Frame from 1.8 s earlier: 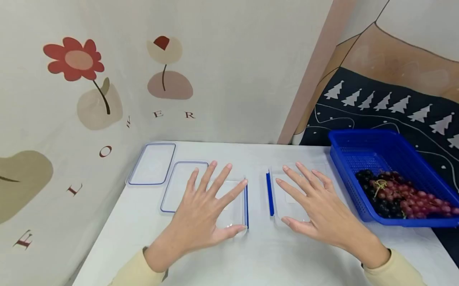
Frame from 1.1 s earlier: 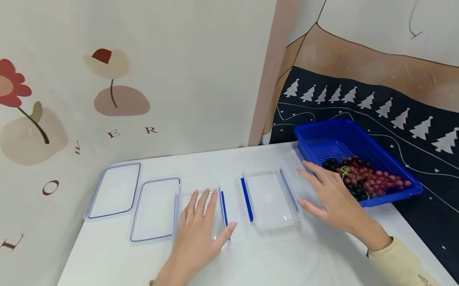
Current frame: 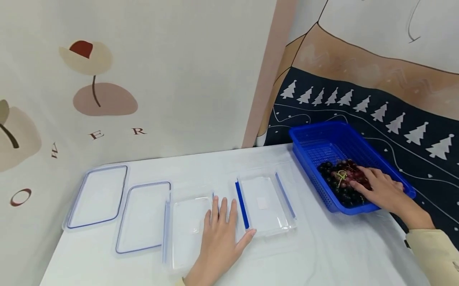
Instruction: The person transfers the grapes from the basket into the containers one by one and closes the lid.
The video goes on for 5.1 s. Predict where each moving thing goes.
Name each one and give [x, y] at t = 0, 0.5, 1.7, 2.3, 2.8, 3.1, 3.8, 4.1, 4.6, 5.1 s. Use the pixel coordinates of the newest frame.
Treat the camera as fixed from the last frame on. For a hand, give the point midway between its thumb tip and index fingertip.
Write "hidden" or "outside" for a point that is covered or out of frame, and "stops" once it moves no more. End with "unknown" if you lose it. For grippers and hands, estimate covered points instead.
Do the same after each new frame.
small red grape bunch with green stem: [351, 175] [354, 177] [347, 169] [307, 185] [274, 204] [268, 214] [267, 210] [264, 217] [266, 218] [271, 216]
left hand: [238, 216] [245, 216] stops
right hand: [350, 175] [355, 177] [357, 172] [316, 187] [283, 205] [273, 213] [265, 204] [259, 213] [264, 219] [281, 211]

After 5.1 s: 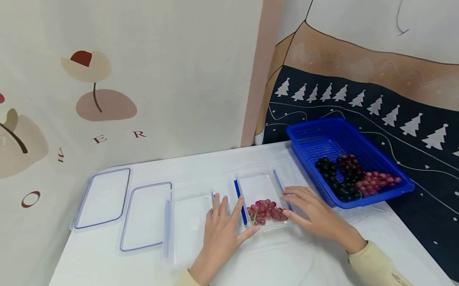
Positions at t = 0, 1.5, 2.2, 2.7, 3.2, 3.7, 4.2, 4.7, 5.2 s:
tapered red grape bunch: [377, 183] [370, 182] [370, 182] [370, 179] [363, 174] [333, 179] [297, 181] [269, 182] [257, 191]
right hand: [277, 206] [361, 176] [356, 183] [358, 173] [357, 164] [326, 169] [287, 173] [259, 177] [244, 187]

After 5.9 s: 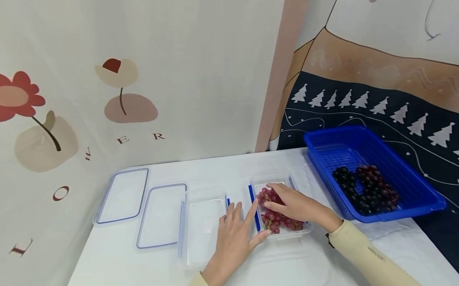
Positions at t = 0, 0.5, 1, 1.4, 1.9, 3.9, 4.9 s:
dark purple grape bunch: [377, 182] [377, 182] [377, 182] [377, 182] [377, 182] [375, 172] [363, 165]
right hand: [260, 195] [260, 201] [273, 194] [305, 177] [346, 161] [375, 170] [359, 161]

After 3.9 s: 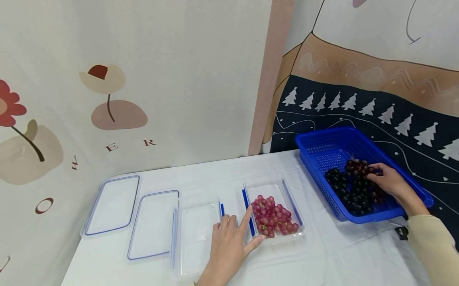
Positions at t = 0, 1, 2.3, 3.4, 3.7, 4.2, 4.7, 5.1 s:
dark purple grape bunch: [364, 174] [352, 169] [279, 180] [263, 187] [264, 188] [262, 190] stops
right hand: [365, 171] [349, 162] [275, 171] [259, 187] [259, 186] [253, 190] [248, 203] [248, 206]

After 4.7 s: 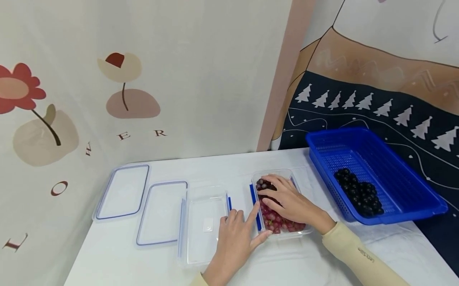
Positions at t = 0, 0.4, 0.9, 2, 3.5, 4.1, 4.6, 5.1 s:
large black grape bunch: [351, 185] [351, 185] [351, 185] [351, 185] [343, 179] [345, 178] [350, 179] [353, 188]
left hand: [259, 217] [258, 217] [256, 217] [224, 225] [188, 238] stops
right hand: [256, 198] [256, 202] [268, 193] [315, 176] [341, 175] [340, 177] [346, 166] [347, 173]

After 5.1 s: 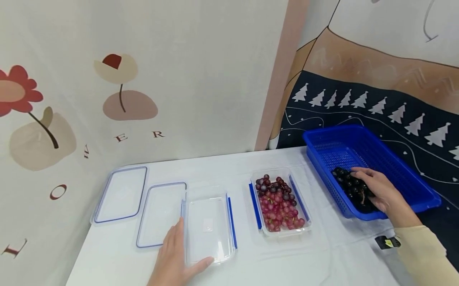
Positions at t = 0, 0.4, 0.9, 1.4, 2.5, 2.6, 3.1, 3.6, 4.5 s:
large black grape bunch: [351, 184] [351, 188] [350, 188] [348, 183] [337, 174] [335, 172] [289, 185] [251, 196] [196, 219]

